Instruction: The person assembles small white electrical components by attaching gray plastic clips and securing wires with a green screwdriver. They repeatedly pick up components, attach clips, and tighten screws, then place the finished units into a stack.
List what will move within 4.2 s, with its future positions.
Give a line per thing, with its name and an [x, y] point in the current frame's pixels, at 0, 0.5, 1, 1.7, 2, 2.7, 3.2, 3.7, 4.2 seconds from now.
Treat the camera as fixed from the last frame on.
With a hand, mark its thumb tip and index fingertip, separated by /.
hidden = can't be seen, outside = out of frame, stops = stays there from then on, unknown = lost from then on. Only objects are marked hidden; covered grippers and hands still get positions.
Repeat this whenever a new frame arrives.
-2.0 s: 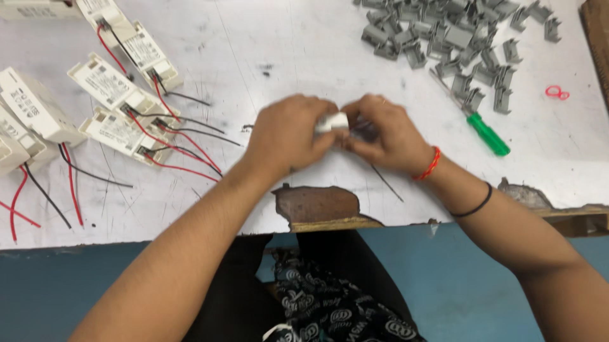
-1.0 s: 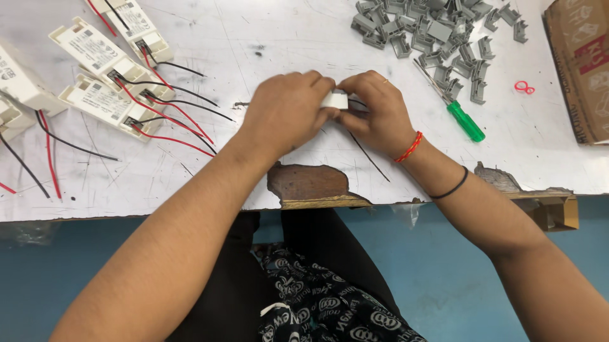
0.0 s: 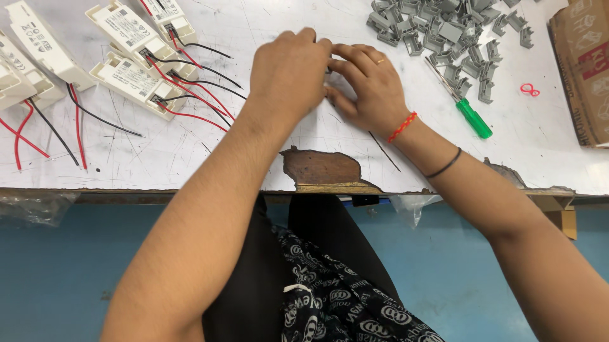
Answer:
white wired driver module: [307, 65] [288, 39] outside outside outside hidden hidden hidden hidden
white wired driver module: [127, 30] [127, 30] [123, 26] [315, 110] [323, 107] hidden hidden [317, 118] [319, 111]
gray plastic clip: [332, 60] [314, 37] outside outside hidden hidden hidden hidden hidden
gray plastic clip: hidden hidden hidden hidden hidden [370, 60] [381, 56] [420, 68] hidden
gray plastic clip: hidden hidden hidden hidden hidden [395, 57] [404, 49] [393, 56] [393, 56]
left hand: [319, 86]/[319, 57] [304, 122]/[303, 104] [101, 64]/[141, 17] [323, 129]/[329, 99] [356, 121]/[345, 94] [357, 111]/[354, 109] [350, 107]/[353, 104] [325, 141]/[318, 92] [327, 132]/[317, 97]
right hand: [330, 89]/[332, 64] [324, 60]/[311, 56] [303, 71]/[299, 50] [431, 24]/[430, 13] [380, 60]/[383, 45] [374, 74]/[384, 46] [393, 65]/[402, 45] [429, 57]/[419, 51] [383, 123]/[376, 110]

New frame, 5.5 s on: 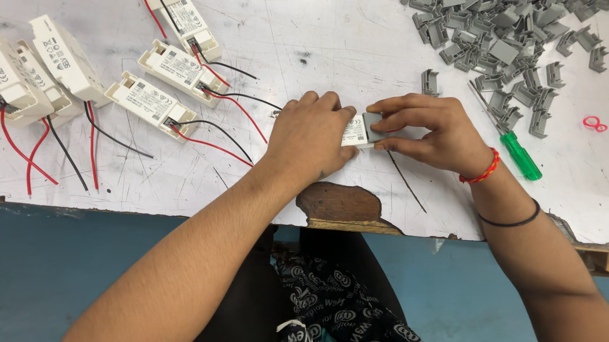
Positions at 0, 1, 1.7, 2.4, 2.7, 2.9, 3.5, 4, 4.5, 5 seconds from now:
white wired driver module: [344, 131] [356, 133] [349, 126] [347, 133] [349, 137] [350, 133] [347, 131] [347, 131] [324, 52] outside
gray plastic clip: [374, 126] [381, 120] [372, 116] [368, 142] [368, 141] [369, 140] [371, 121] [370, 122] [347, 8] outside
left hand: [351, 156]/[349, 115] [373, 150]/[372, 105] [367, 147]/[351, 100] [369, 152]/[365, 120] [368, 150]/[363, 125] [373, 147]/[364, 118] [362, 136]/[363, 111] [361, 139]/[366, 111] [382, 187]/[379, 174] [358, 177]/[358, 176]
right hand: [380, 150]/[378, 129] [382, 141]/[381, 109] [377, 135]/[384, 111] [370, 152]/[372, 122] [368, 150]/[373, 126] [369, 150]/[373, 121] [371, 145]/[375, 113] [365, 141]/[375, 114] [340, 73]/[340, 47] outside

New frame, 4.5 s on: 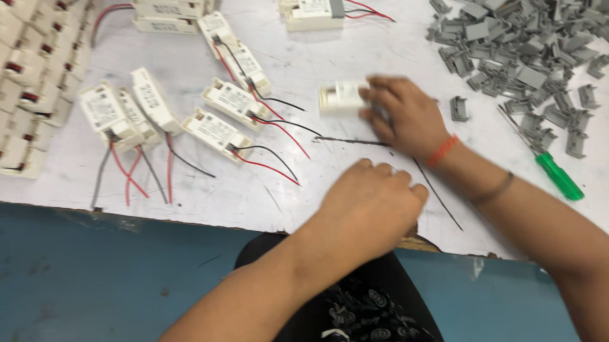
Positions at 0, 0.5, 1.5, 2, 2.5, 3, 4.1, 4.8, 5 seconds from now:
white wired driver module: [349, 98] outside hidden hidden hidden hidden hidden hidden hidden
gray plastic clip: [372, 58] outside hidden hidden hidden hidden hidden hidden hidden
left hand: [407, 216]/[404, 204] [383, 208]/[383, 206] [366, 196]/[350, 179] [348, 215]/[338, 212] [320, 255]/[300, 272] [303, 252]/[300, 229] [305, 232]/[295, 202] [309, 255]/[305, 232] [307, 255]/[305, 231]
right hand: [364, 115]/[363, 93] [329, 19]/outside [382, 147]/[383, 137] [381, 147]/[384, 137] [395, 174]/[396, 161] [417, 184]/[422, 173] [473, 163]/[457, 161] [470, 162]/[455, 163] [468, 166]/[458, 166]

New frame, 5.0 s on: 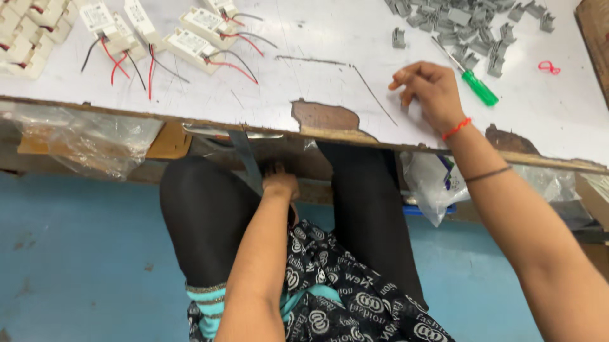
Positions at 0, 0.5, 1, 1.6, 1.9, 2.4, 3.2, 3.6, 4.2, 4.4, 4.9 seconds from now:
white wired driver module: [193, 50] [193, 50] [193, 50] [193, 50] [219, 73] [330, 83] [337, 74] stops
gray plastic clip: [399, 38] [399, 38] [399, 38] [399, 38] [393, 43] [385, 49] [355, 79] [357, 79] [359, 80] [363, 74] [358, 65]
left hand: [288, 197]/[288, 179] [290, 206]/[280, 164] [301, 207]/[291, 205] [199, 86]/[201, 47] [222, 95]/[226, 66] [333, 102]/[337, 81] [345, 94]/[345, 74] [346, 91]/[344, 74] [352, 92]/[343, 74] stops
right hand: [403, 76]/[398, 80] [408, 96]/[402, 95] [400, 104]/[395, 104] [374, 67]/[375, 58] [401, 46]/[401, 41] [383, 59]/[384, 34] [363, 82]/[359, 77] [358, 89]/[356, 78] [364, 89]/[374, 77] [364, 87]/[369, 69] [360, 82]/[359, 66]

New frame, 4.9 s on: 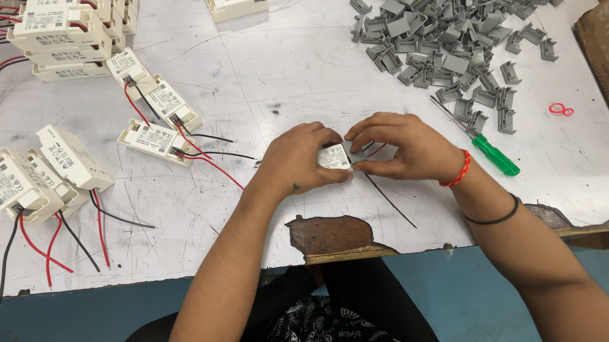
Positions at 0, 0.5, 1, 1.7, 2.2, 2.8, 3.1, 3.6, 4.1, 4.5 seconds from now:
white wired driver module: [326, 159] [331, 151] [335, 149] [337, 147] [341, 148] [322, 153] [310, 152] [305, 157] [301, 161] [311, 164]
gray plastic clip: [354, 152] [356, 143] [355, 137] [355, 134] [365, 142] [349, 148] [340, 151] [339, 156] [344, 153] [349, 151]
left hand: [349, 185]/[336, 147] [353, 159]/[341, 128] [355, 147]/[340, 129] [360, 144]/[343, 130] [362, 165]/[358, 135] [347, 158]/[336, 130] [333, 161]/[319, 136] [330, 166]/[314, 143] [330, 158]/[315, 140] [333, 180]/[324, 147]
right hand: [359, 172]/[355, 154] [363, 166]/[354, 139] [357, 161]/[354, 131] [355, 158]/[349, 126] [369, 155]/[357, 130] [347, 165]/[341, 132] [345, 167]/[337, 135] [345, 170]/[342, 143] [344, 177]/[333, 141] [356, 170]/[342, 144]

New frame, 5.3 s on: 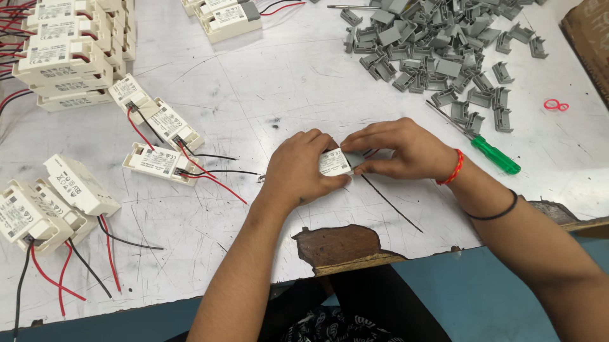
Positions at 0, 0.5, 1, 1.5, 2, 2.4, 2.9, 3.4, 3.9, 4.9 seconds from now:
white wired driver module: [328, 163] [329, 158] [330, 161] [332, 162] [339, 168] [344, 180] [346, 174] [346, 173] [342, 173] [346, 182]
gray plastic clip: [354, 158] [348, 149] [354, 153] [356, 154] [369, 168] [372, 192] [395, 138] [386, 148] [390, 147] [350, 140]
left hand: [346, 184]/[332, 154] [349, 177]/[332, 148] [351, 177]/[333, 154] [353, 182]/[339, 153] [363, 193]/[350, 159] [352, 207]/[349, 173] [362, 205]/[351, 165] [360, 204]/[350, 167] [359, 203]/[345, 165] [361, 214]/[351, 176]
right hand: [360, 173]/[345, 147] [361, 163]/[353, 150] [357, 173]/[358, 154] [362, 169]/[357, 152] [371, 194]/[357, 166] [346, 209]/[368, 185] [365, 145]/[397, 146] [377, 141]/[379, 122] [404, 140]/[390, 142] [360, 157]/[350, 144]

